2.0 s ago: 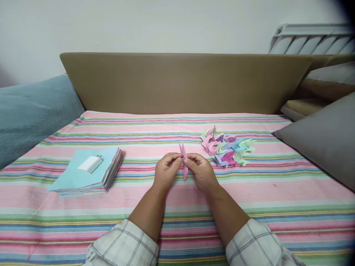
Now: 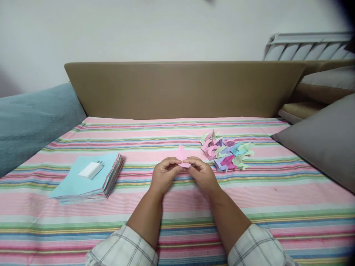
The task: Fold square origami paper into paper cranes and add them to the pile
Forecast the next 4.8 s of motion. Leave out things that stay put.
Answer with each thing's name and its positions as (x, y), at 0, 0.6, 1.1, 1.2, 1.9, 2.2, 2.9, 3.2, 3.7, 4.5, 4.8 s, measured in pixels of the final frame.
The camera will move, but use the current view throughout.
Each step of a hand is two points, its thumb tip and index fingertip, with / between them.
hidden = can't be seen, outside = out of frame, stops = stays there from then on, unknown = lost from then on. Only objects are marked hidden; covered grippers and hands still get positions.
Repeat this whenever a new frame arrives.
pink origami paper crane: (183, 159) (183, 159) (183, 160) (183, 160) (179, 162) (177, 163) (177, 168) (177, 170) (176, 166) (183, 161) (181, 160)
left hand: (183, 168)/(181, 163) (183, 165)/(180, 167) (182, 163)/(180, 166) (181, 163)/(180, 166) (182, 163)/(181, 162) (180, 162)/(178, 166) (180, 162)/(180, 170) (178, 160)/(178, 171) (183, 166)/(180, 171) (180, 163)/(178, 167) (181, 162)/(177, 165)
right hand: (186, 166)/(183, 163) (185, 163)/(186, 166) (186, 162)/(187, 167) (186, 161)/(187, 166) (182, 165)/(182, 160) (181, 166)/(182, 161) (176, 175)/(184, 181) (175, 178)/(184, 184) (176, 175)/(182, 181) (181, 167)/(181, 170) (186, 162)/(186, 159)

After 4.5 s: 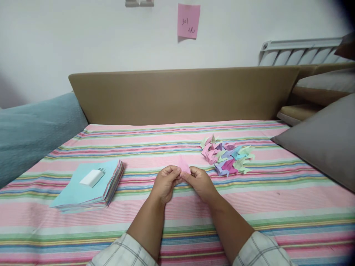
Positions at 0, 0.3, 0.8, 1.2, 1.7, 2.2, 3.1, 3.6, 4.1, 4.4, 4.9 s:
left hand: (181, 168)/(179, 172) (181, 167)/(178, 170) (183, 170)/(177, 167) (184, 171)/(178, 168) (187, 173)/(182, 170) (183, 168)/(185, 170) (185, 171)/(183, 171) (185, 170)/(182, 170) (182, 169)/(180, 170) (184, 170)/(179, 165) (182, 169)/(178, 167)
right hand: (182, 173)/(182, 175) (187, 167)/(187, 165) (186, 168)/(186, 167) (186, 169)/(187, 167) (185, 169)/(186, 171) stops

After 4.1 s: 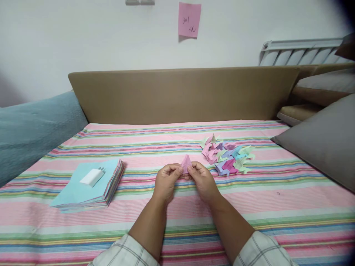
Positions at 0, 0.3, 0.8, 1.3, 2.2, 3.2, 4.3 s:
pink origami paper crane: (186, 165) (186, 165) (186, 167) (186, 167) (181, 169) (180, 170) (182, 173)

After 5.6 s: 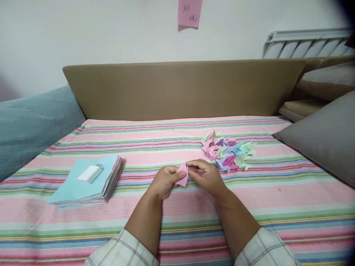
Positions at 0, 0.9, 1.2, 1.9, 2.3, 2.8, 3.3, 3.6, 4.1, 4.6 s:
pink origami paper crane: (183, 174) (181, 171) (180, 170) (179, 170) (180, 168) (179, 168) (176, 166) (181, 165) (185, 160) (185, 162)
left hand: (187, 172)/(184, 179) (186, 169)/(184, 174) (185, 167)/(182, 173) (185, 167)/(182, 170) (186, 168)/(185, 169) (185, 167)/(182, 168) (181, 163)/(179, 165) (181, 163)/(180, 163) (183, 165)/(176, 160) (184, 165)/(182, 161)
right hand: (190, 171)/(185, 164) (189, 169)/(185, 170) (188, 169)/(183, 169) (185, 169)/(186, 165) (187, 167)/(188, 163) (187, 168)/(187, 163) (179, 173)/(180, 170) (182, 170)/(184, 171) (186, 165)/(189, 167) (183, 169)/(185, 165)

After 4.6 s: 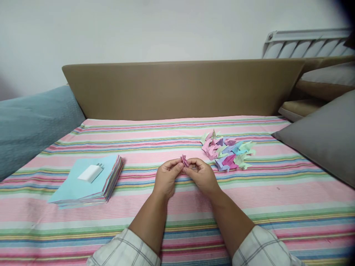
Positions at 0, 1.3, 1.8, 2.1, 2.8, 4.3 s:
left hand: (184, 164)/(182, 160) (182, 164)/(180, 168) (182, 164)/(181, 167) (184, 165)/(183, 164) (184, 163)/(183, 173) (177, 158)/(183, 168)
right hand: (184, 169)/(185, 164) (189, 162)/(189, 165) (195, 158)/(191, 163) (189, 161)/(188, 162) (186, 162)/(185, 167) (190, 159)/(188, 171)

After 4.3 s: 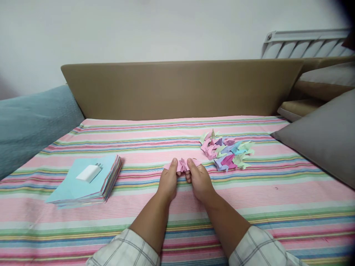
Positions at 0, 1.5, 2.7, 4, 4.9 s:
left hand: (176, 158)/(182, 168) (182, 161)/(179, 164) (181, 159)/(180, 163) (172, 156)/(174, 163) (162, 157)/(170, 165)
right hand: (188, 159)/(187, 171) (184, 162)/(184, 167) (186, 161)/(185, 169) (192, 160)/(193, 158) (190, 161)/(189, 161)

